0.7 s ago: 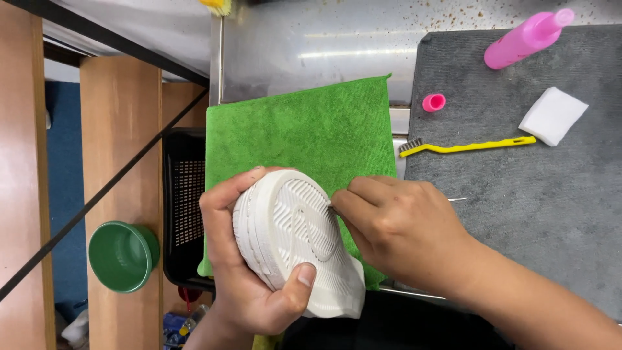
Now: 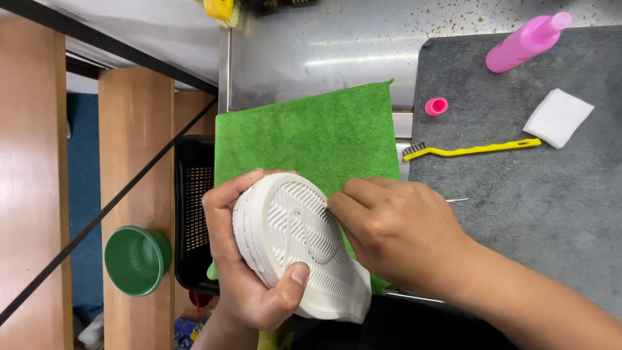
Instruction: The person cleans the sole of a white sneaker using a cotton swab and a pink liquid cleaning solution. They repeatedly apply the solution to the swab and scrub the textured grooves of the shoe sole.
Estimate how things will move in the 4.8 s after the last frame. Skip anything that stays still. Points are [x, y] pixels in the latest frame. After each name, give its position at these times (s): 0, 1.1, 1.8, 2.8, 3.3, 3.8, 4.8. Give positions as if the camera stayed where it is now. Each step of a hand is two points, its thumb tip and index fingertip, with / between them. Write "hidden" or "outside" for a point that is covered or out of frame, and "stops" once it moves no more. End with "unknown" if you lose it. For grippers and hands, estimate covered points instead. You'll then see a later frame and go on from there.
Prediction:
white sneaker: [299, 247] [285, 230] [314, 216] [316, 219] [317, 214] [325, 219] [256, 257]
thin metal pick with cotton swab tip: [454, 200] [356, 206] [474, 206] [476, 213] [463, 231] [475, 228] [370, 244]
left hand: [299, 266]/[257, 180] [263, 254]/[233, 174] [322, 238]/[278, 159] [321, 241]/[281, 156] [319, 232]/[282, 153] [327, 239]/[295, 154] [202, 258]/[205, 165]
right hand: [345, 217]/[350, 218] [366, 206]/[350, 193] [374, 205]/[370, 213] [367, 223]/[368, 225] [354, 242]/[355, 244] [357, 255]/[365, 257] [378, 244]/[370, 240]

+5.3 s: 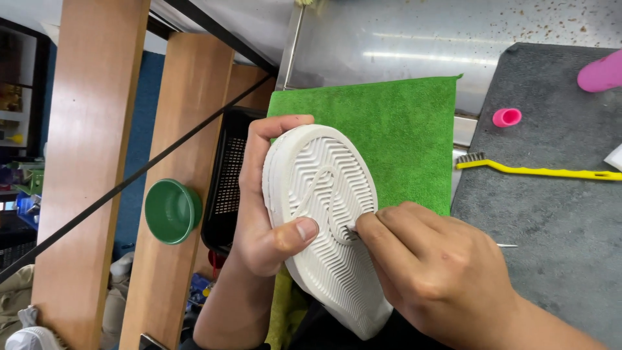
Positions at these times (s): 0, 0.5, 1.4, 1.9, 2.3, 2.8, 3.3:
white sneaker: [328, 224] [335, 216] [331, 221] [340, 212] [343, 217] [330, 217] [342, 208]
thin metal pick with cotton swab tip: [504, 245] [510, 229] [519, 245] [510, 241] [512, 228] [399, 205] [520, 227]
left hand: [308, 225]/[302, 128] [330, 213]/[323, 127] [299, 222]/[316, 131] [330, 207]/[326, 128] [333, 211]/[332, 131] [312, 212]/[316, 128] [333, 200]/[328, 125]
right hand: [381, 230]/[366, 230] [371, 238]/[368, 231] [382, 235]/[376, 231] [375, 225]/[371, 226] [375, 234]/[370, 233] [407, 205]/[410, 203] [403, 209]/[399, 215]

